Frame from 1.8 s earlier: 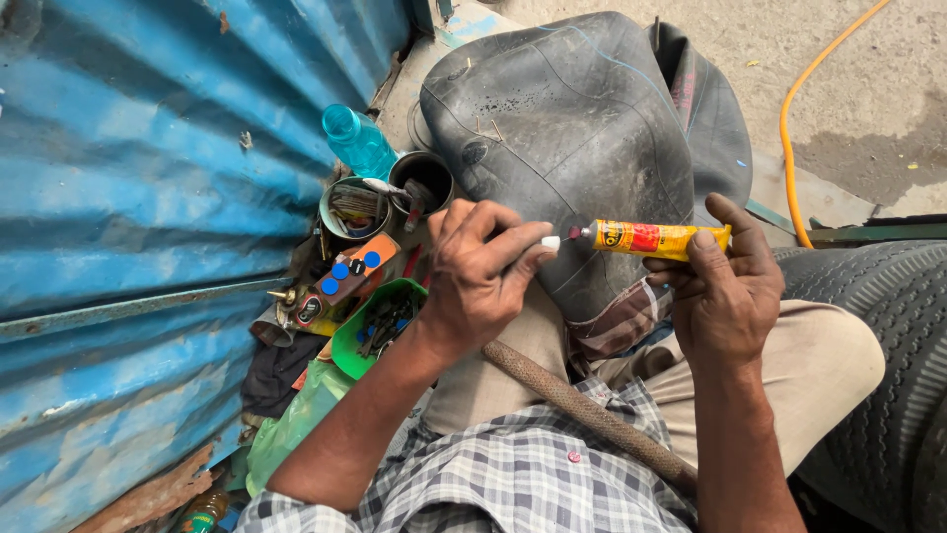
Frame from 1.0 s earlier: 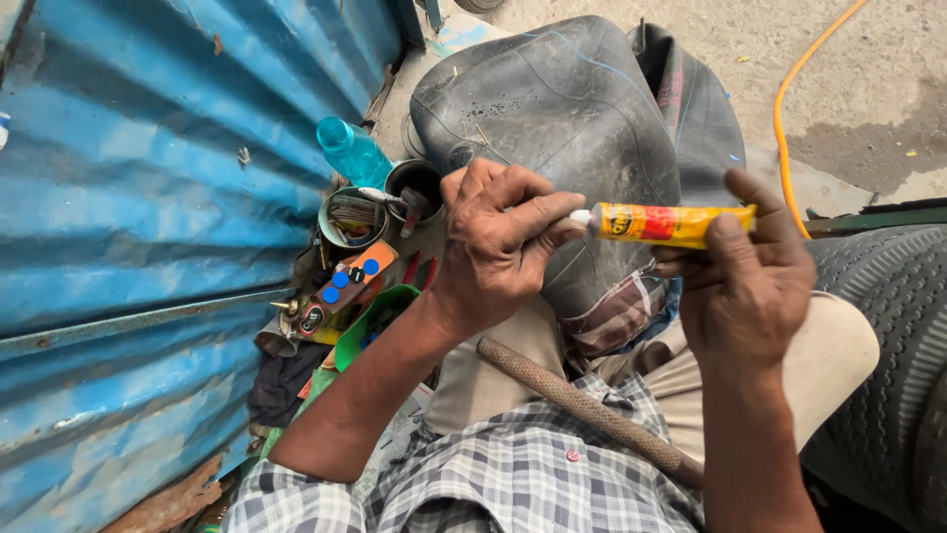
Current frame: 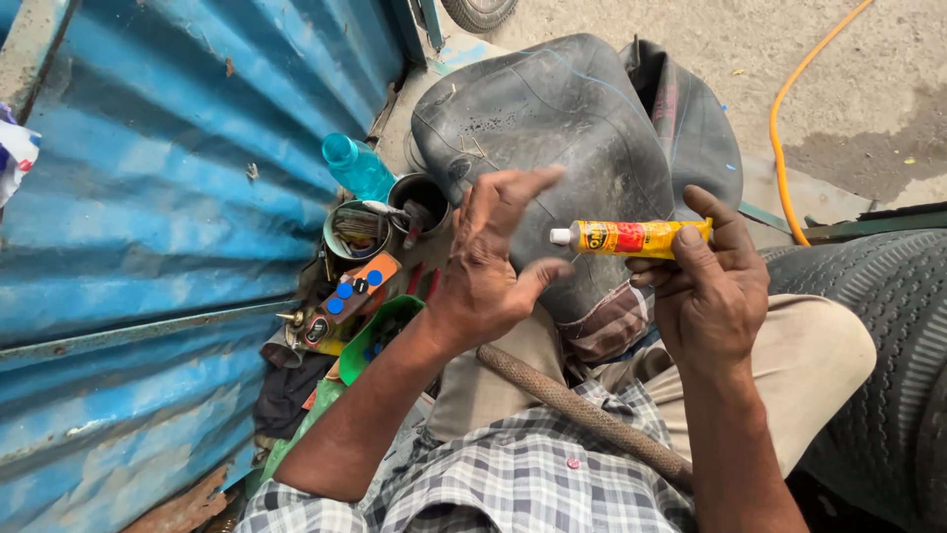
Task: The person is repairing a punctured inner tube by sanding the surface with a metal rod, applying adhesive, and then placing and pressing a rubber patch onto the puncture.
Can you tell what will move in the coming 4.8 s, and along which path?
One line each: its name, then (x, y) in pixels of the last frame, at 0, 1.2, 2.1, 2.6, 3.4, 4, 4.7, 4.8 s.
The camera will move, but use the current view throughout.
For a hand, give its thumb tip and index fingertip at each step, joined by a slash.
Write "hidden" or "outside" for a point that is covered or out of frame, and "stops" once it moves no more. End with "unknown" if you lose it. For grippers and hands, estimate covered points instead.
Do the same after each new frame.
yellow adhesive tube: (639, 238) (365, 348) (382, 357) (383, 352) (365, 335) stops
small white tube cap: (559, 237) hidden hidden hidden hidden (342, 359) stops
left hand: (571, 259)/(570, 199) (373, 375)/(359, 369) (378, 372)/(363, 358) (381, 374)/(364, 360) (424, 329)/(419, 324) (482, 273)/(483, 272) (489, 270)/(493, 274) (488, 269)/(493, 271)
right hand: (695, 230)/(691, 191) (543, 287)/(553, 234) (551, 283)/(555, 236) (548, 279)/(553, 235) (542, 276)/(550, 231) (551, 280)/(560, 218) (549, 277)/(550, 219) (552, 278)/(550, 226)

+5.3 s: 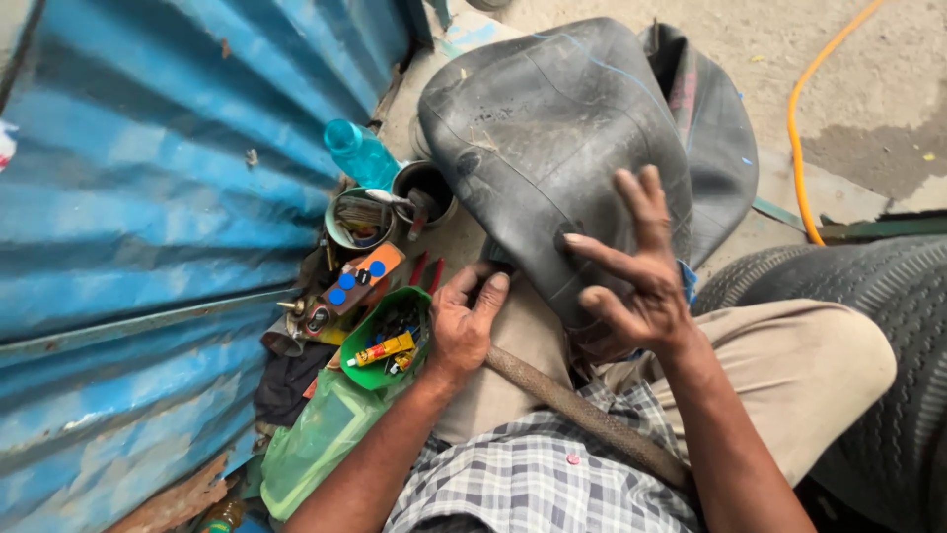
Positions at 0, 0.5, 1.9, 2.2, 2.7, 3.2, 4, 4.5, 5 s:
left hand: (504, 276)/(507, 273) (504, 276)/(507, 273) (484, 258)/(488, 248) (491, 255)/(497, 253) (495, 258)/(502, 254) (492, 253)/(496, 252) (488, 257)/(483, 293) (495, 257)/(492, 291) (477, 244)/(491, 261)
right hand: (584, 291)/(579, 236) (568, 295)/(567, 233) (911, 407)/outside outside outside outside (581, 313)/(628, 222) (571, 315)/(629, 234) (926, 466)/outside

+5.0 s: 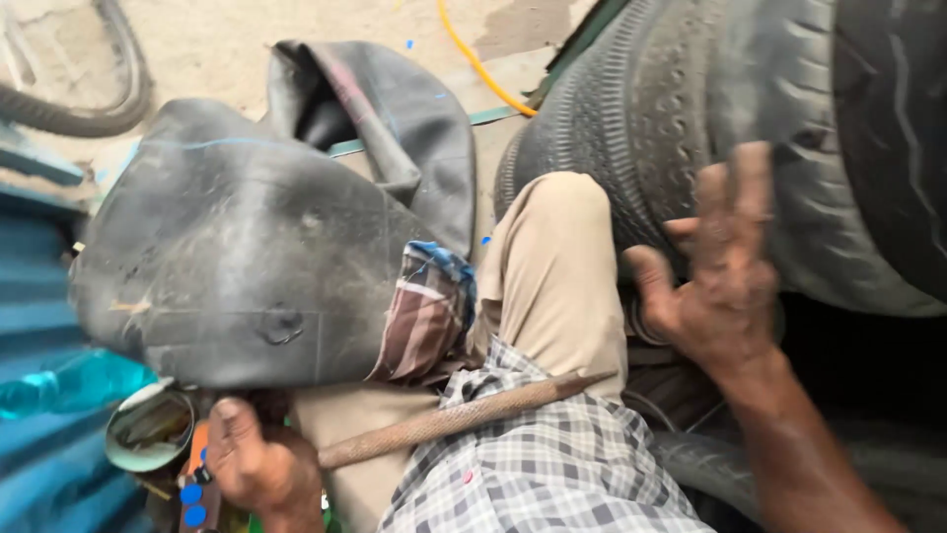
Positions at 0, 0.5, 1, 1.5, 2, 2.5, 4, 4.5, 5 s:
brown and blue plaid rag: (425, 312) (425, 312) (425, 312) (430, 347) (447, 433) (475, 332) (511, 308) (532, 257) (546, 222)
left hand: (234, 397)/(267, 393) (240, 387)/(265, 371) (251, 384)/(278, 379) (296, 443)/(289, 424) (458, 428)/(466, 396) (423, 286)/(453, 287) (473, 337)/(463, 297) (236, 512)/(219, 521) (230, 491)/(213, 507)
right hand: (636, 250)/(717, 163) (724, 285)/(784, 198) (637, 315)/(648, 259) (452, 346)/(440, 329) (516, 401)/(495, 398) (464, 483)/(453, 332) (554, 283)/(546, 266) unknown

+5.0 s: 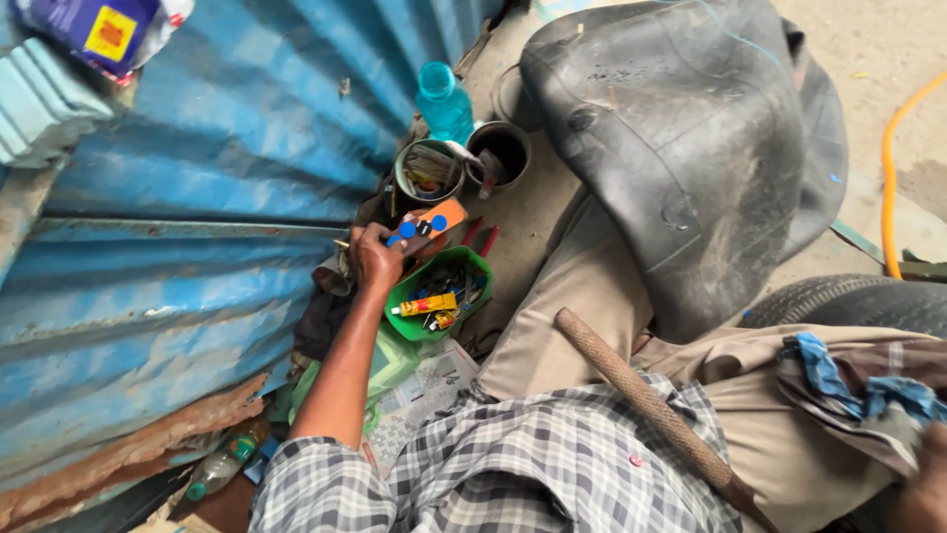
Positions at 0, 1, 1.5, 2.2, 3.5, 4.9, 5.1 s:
brown and blue plaid rag: (861, 397) (889, 422) stops
round blue-backed rubber patch: (394, 240) (574, 337) (597, 344) (597, 335) (587, 321) (638, 344) (645, 344)
left hand: (404, 243)/(388, 238) (558, 330)/(564, 307) (580, 340)/(577, 298) (585, 336)/(576, 299) (574, 326)/(570, 288) (622, 334)/(614, 300) (633, 335)/(628, 302)
right hand: (898, 424)/(917, 414) (587, 340)/(597, 304) (616, 346)/(621, 307) (625, 329)/(632, 296) (915, 296)/outside (660, 357)/(696, 314) (664, 354)/(688, 306)

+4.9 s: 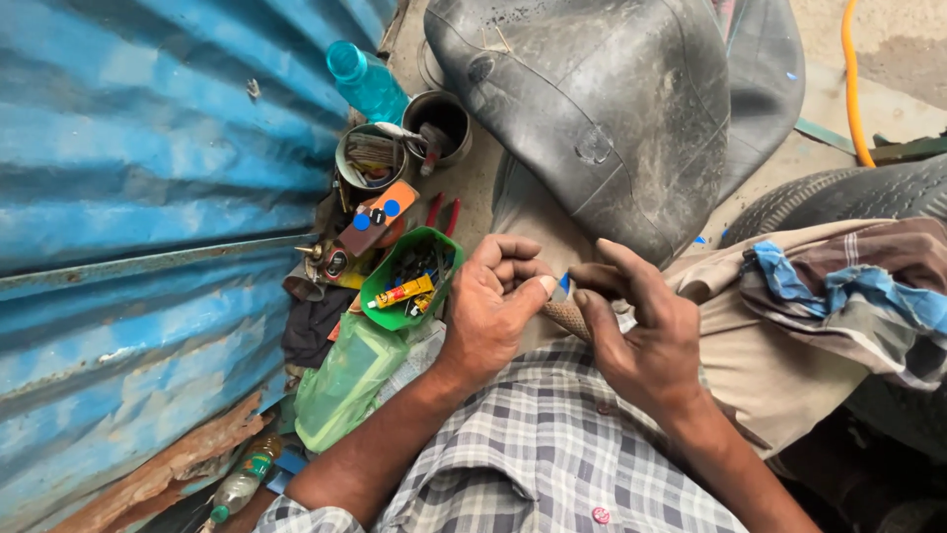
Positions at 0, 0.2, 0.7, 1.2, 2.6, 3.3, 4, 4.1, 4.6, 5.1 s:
black rubber inner tube: (614, 107) (614, 107) (614, 107) (614, 107) (614, 107) (614, 107) (610, 87) (604, 85) (602, 91) (604, 97)
round blue-backed rubber patch: (559, 287) (568, 284) (538, 265) (546, 279) (610, 78) (614, 66) (619, 115) stops
left hand: (548, 282)/(537, 251) (556, 279)/(547, 248) (522, 262)/(509, 242) (537, 274)/(527, 250) (526, 152)/(536, 177) (523, 154)/(531, 178) (527, 156)/(530, 186) (525, 160)/(528, 188) (531, 164)/(527, 195) (534, 166)/(530, 194)
right hand: (584, 295)/(603, 242) (586, 291)/(597, 237) (812, 208)/(854, 182) (572, 299)/(562, 286) (622, 121)/(634, 56) (595, 125)/(659, 31) (569, 149)/(667, 16) (595, 145)/(668, 27) (606, 138)/(668, 44) (606, 166)/(676, 68)

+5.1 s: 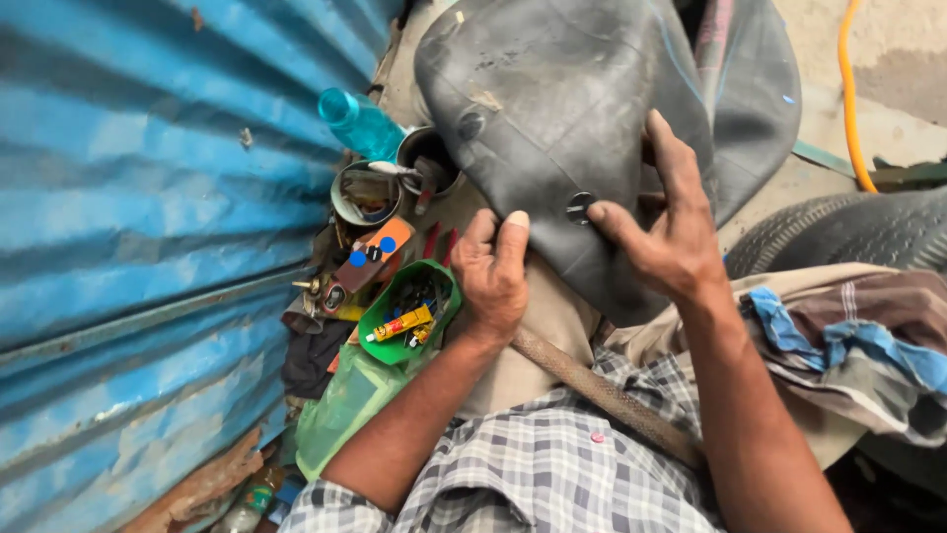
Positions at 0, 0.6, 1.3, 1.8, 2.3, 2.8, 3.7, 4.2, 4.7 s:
black rubber inner tube: (587, 136) (589, 135) (600, 140) (814, 70) (672, 104) (577, 153) (594, 125) (559, 115) (550, 172)
brown and blue plaid rag: (849, 343) (849, 343) (849, 343) (849, 343) (849, 343) (849, 343) (849, 343) (849, 343) (829, 333)
left hand: (518, 216)/(516, 243) (513, 213)/(509, 239) (447, 97)/(470, 127) outside (541, 136)/(517, 184) (520, 203)/(517, 199) (437, 255)/(443, 237) (530, 270)/(521, 260) (543, 249)/(532, 238)
right hand: (589, 216)/(655, 114) (553, 191)/(639, 95) (705, 58)/(699, 74) unknown

